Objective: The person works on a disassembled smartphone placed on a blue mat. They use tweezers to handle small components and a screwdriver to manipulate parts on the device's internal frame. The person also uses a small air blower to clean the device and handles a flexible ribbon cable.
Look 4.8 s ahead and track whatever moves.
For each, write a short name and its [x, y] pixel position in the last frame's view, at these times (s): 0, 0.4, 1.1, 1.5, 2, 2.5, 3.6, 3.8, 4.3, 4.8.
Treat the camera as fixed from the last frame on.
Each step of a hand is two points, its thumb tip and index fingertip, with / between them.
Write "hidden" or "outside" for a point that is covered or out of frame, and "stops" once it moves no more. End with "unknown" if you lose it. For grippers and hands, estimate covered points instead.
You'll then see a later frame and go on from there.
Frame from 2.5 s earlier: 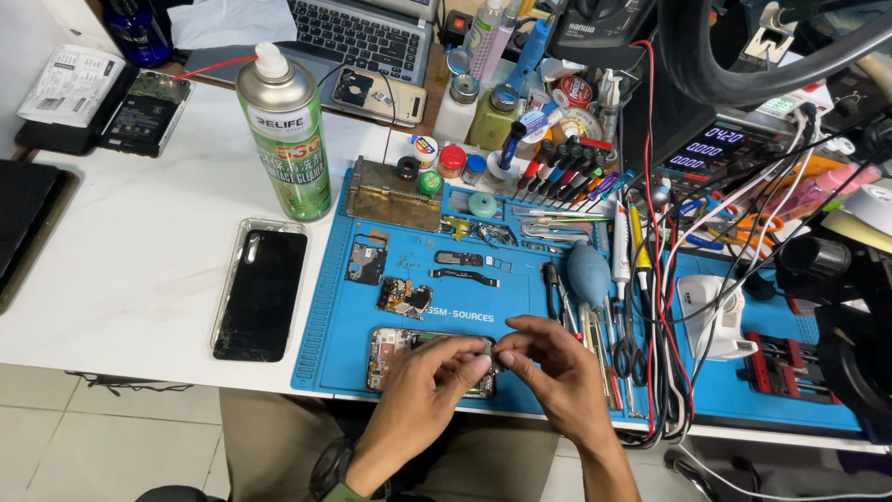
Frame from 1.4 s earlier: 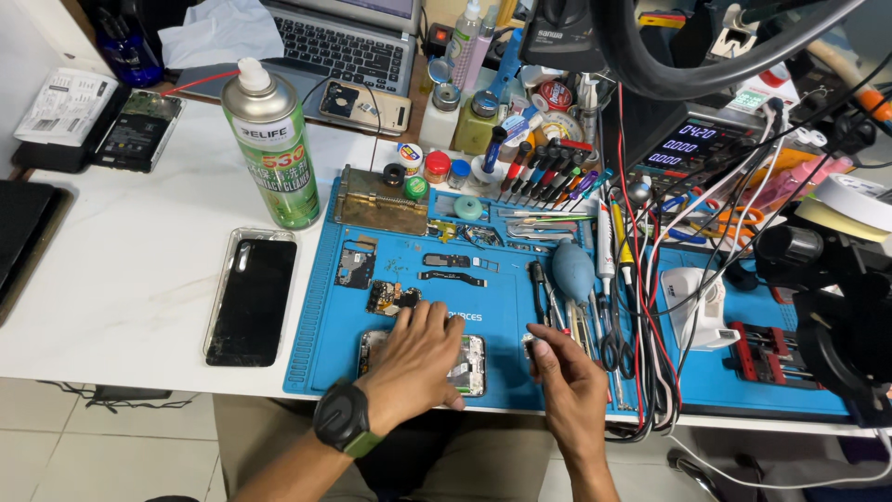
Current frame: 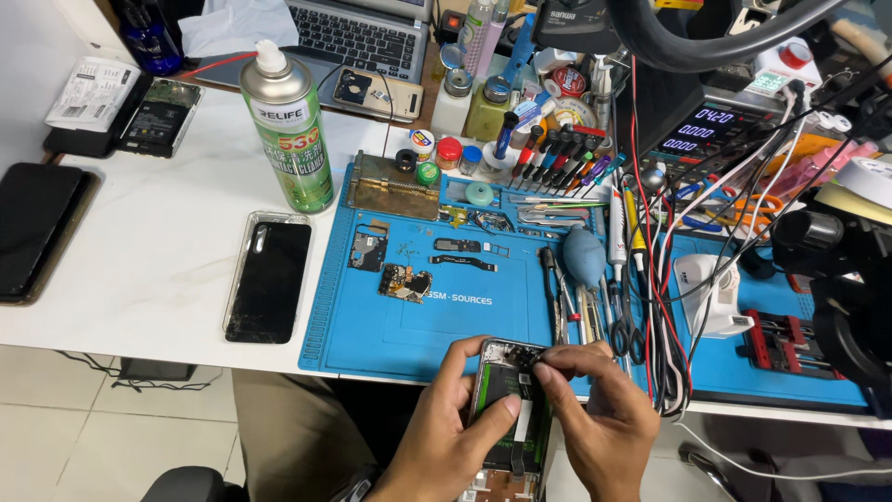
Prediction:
small charging port circuit board: [524, 360] [525, 370] [522, 375] [518, 376] [514, 374] [511, 359] [509, 363] stops
left hand: [515, 399]/[507, 348] [523, 407]/[517, 355] [512, 389]/[517, 369] [510, 406]/[514, 361] [496, 387]/[517, 373] [492, 367]/[515, 363] [502, 374]/[510, 355] [514, 381]/[510, 357] [511, 381]/[510, 357] [511, 387]/[514, 348]
right hand: [542, 371]/[551, 362] [538, 381]/[548, 369] [536, 396]/[539, 373] [543, 389]/[540, 370] [539, 382]/[540, 372] [532, 363]/[534, 355] [533, 376]/[532, 362] [543, 374]/[532, 365] [550, 379]/[527, 369] [531, 388]/[532, 378]

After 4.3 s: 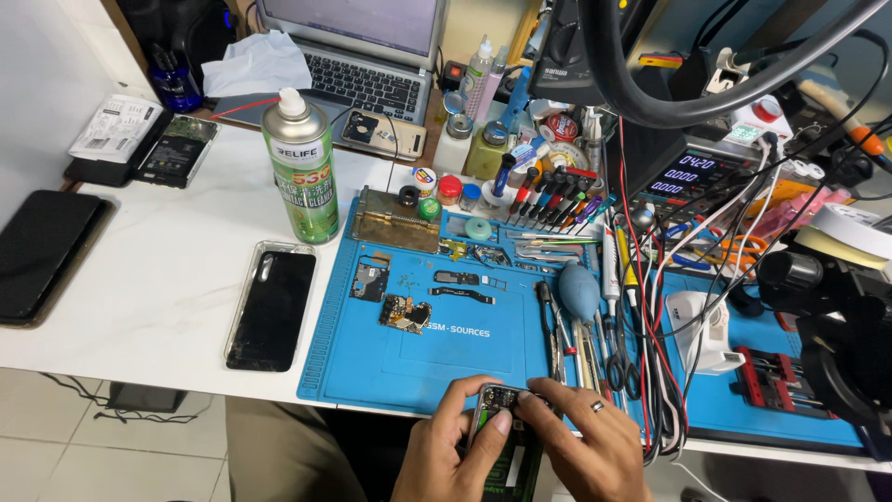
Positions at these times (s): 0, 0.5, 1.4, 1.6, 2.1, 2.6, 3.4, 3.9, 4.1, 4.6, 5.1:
opened smartphone frame with green battery: [507, 460] [507, 463] [510, 468] [509, 469] [508, 470] [507, 470] [503, 472] [497, 475] [491, 469] [444, 437] [440, 335]
small charging port circuit board: [503, 399] [506, 400] [506, 404] [505, 404] [506, 406] [511, 411] [523, 418] [510, 419] [505, 412] [508, 405] [511, 404]
left hand: [507, 413]/[506, 389] [507, 418]/[510, 380] [502, 418]/[511, 391] [502, 423]/[512, 383] [497, 424]/[512, 392] [495, 427]/[510, 398] [508, 433]/[516, 403] [492, 411]/[506, 411] [490, 405]/[507, 396] [512, 406]/[487, 391] [503, 444]/[465, 370]
right hand: [546, 411]/[523, 400] [527, 420]/[529, 409] [546, 422]/[513, 405] [539, 425]/[513, 406] [534, 421]/[522, 408] [526, 420]/[524, 388] [512, 414]/[519, 408] [523, 416]/[514, 408] [517, 412]/[514, 413] [506, 421]/[512, 412] [506, 416]/[526, 409]

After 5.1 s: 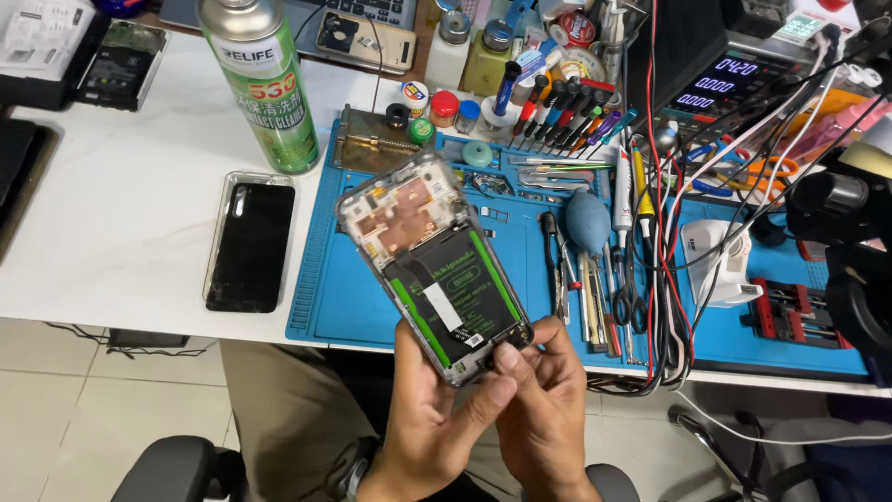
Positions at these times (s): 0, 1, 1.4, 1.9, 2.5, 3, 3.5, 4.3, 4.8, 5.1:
opened smartphone frame with green battery: [435, 268] [469, 318] [492, 331] [503, 338] [501, 345] [504, 344] [509, 360] [523, 362] [484, 326] [424, 264]
small charging port circuit board: [513, 340] hidden hidden hidden hidden hidden hidden hidden hidden [482, 349]
left hand: [503, 384]/[462, 305] [487, 397]/[456, 350] [485, 389]/[452, 344] [490, 398]/[454, 349] [483, 383]/[472, 324] [486, 383]/[475, 320] [512, 402]/[463, 330] [513, 388]/[504, 331] [477, 385]/[446, 363] [462, 354]/[449, 295]
right hand: [507, 352]/[529, 344] [516, 370]/[509, 353] [517, 368]/[510, 363] [514, 364]/[505, 356] [505, 368]/[503, 348] [514, 366]/[505, 352] [512, 368]/[502, 346] [518, 367]/[505, 344] [501, 357]/[488, 351] [501, 347]/[507, 352]

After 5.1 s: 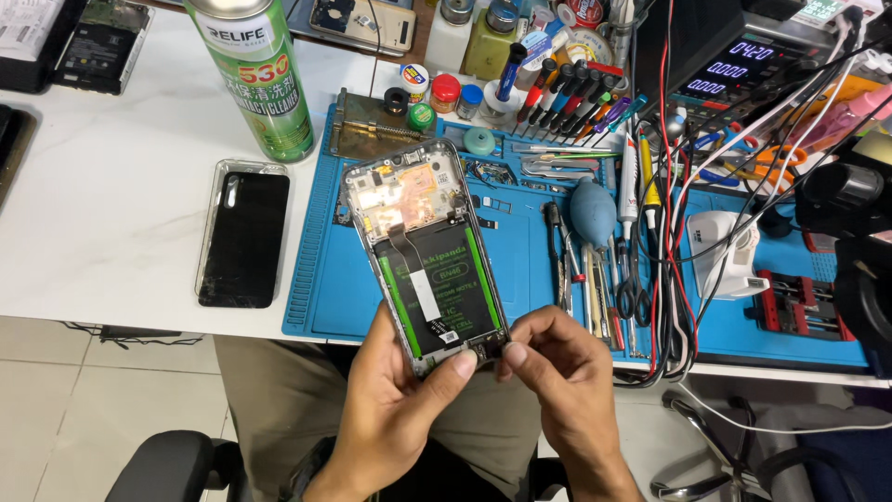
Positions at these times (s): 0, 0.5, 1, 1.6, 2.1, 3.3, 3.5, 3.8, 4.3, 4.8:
small charging port circuit board: [488, 350] [487, 359] [474, 349] [464, 349] [473, 363] [463, 357] stops
black cleaning brush: [559, 250] [559, 250] [559, 250] [559, 250] [552, 255] [519, 339] [518, 342] [496, 361] [491, 361] [448, 439]
left hand: [468, 357]/[453, 294] [476, 366]/[462, 300] [463, 360]/[446, 319] [447, 356]/[437, 278] [447, 371]/[397, 260] [438, 370]/[376, 269] [433, 369]/[369, 269] [438, 364]/[374, 267] [438, 364]/[376, 266] [454, 360]/[387, 269]
right hand: [506, 346]/[512, 351] [504, 344]/[515, 352] [487, 334]/[495, 342] [507, 356]/[486, 341] [561, 284]/[581, 292] [572, 342]/[578, 325] [569, 344]/[575, 329] [551, 363]/[554, 337] [548, 362]/[548, 338] [471, 364]/[474, 316]

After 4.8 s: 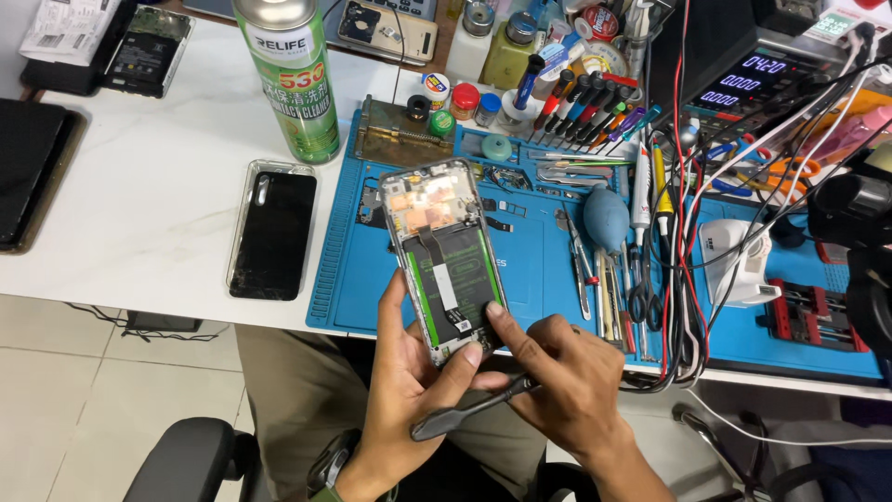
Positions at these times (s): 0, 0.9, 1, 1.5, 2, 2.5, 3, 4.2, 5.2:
opened smartphone frame with green battery: [443, 265] [420, 247] [426, 248] [419, 253] [404, 257] [354, 257] [435, 307] [466, 309] [452, 308]
small charging port circuit board: [478, 346] [492, 330] [497, 330] [497, 327] [481, 337] [434, 310] [489, 332] [514, 311] [498, 304]
black cleaning brush: [481, 406] [622, 366] [613, 356] [526, 357] [541, 333] [564, 256] [573, 265] stops
left hand: [476, 350]/[413, 263] [453, 353]/[390, 258] [447, 345]/[396, 255] [466, 353]/[397, 266] [463, 357]/[393, 274] [421, 323]/[349, 269] [477, 340]/[441, 304] [470, 355]/[472, 237] [414, 294]/[410, 266]
right hand: [489, 356]/[494, 311] [596, 392]/[576, 305] [635, 389]/[579, 304] [535, 367]/[563, 342] [548, 342]/[570, 322] [570, 287]/[577, 278] [577, 289]/[580, 275] [592, 289]/[599, 279] [568, 264]/[614, 222]

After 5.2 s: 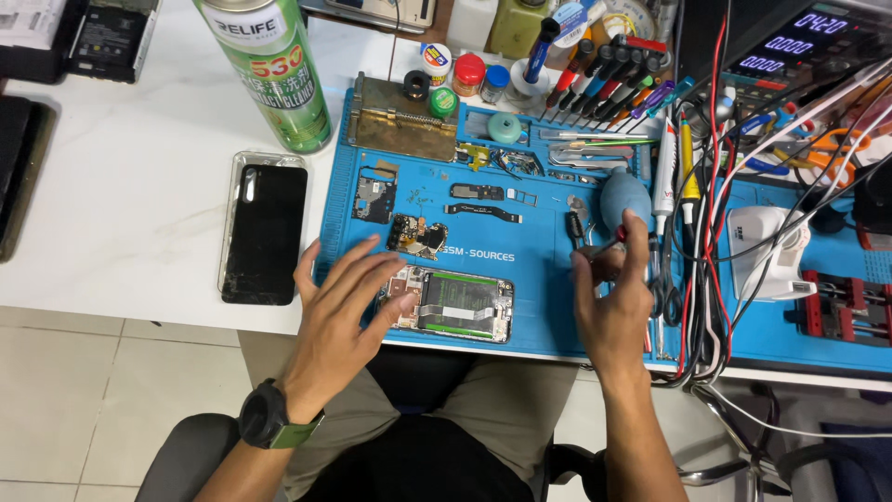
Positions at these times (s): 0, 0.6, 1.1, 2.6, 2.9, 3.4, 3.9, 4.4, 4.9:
black cleaning brush: [578, 245] [578, 245] [578, 245] [589, 263] [591, 268] [544, 312] [565, 255] [558, 296] [518, 304]
silver screwdriver with red cap: [606, 248] [550, 274] stops
black loudspeaker module: [477, 192] [477, 192] [477, 192] [490, 245] [490, 232] [472, 266] [465, 270] [465, 266] [457, 258]
left hand: [411, 301]/[407, 270] [404, 279]/[408, 254] unknown
right hand: [579, 259]/[632, 216] [535, 288]/[567, 247] [543, 280]/[546, 257] [585, 292]/[599, 285] [591, 295]/[607, 293] [577, 320]/[569, 299] [570, 317]/[563, 300] [568, 325]/[570, 299] [527, 327]/[528, 303]

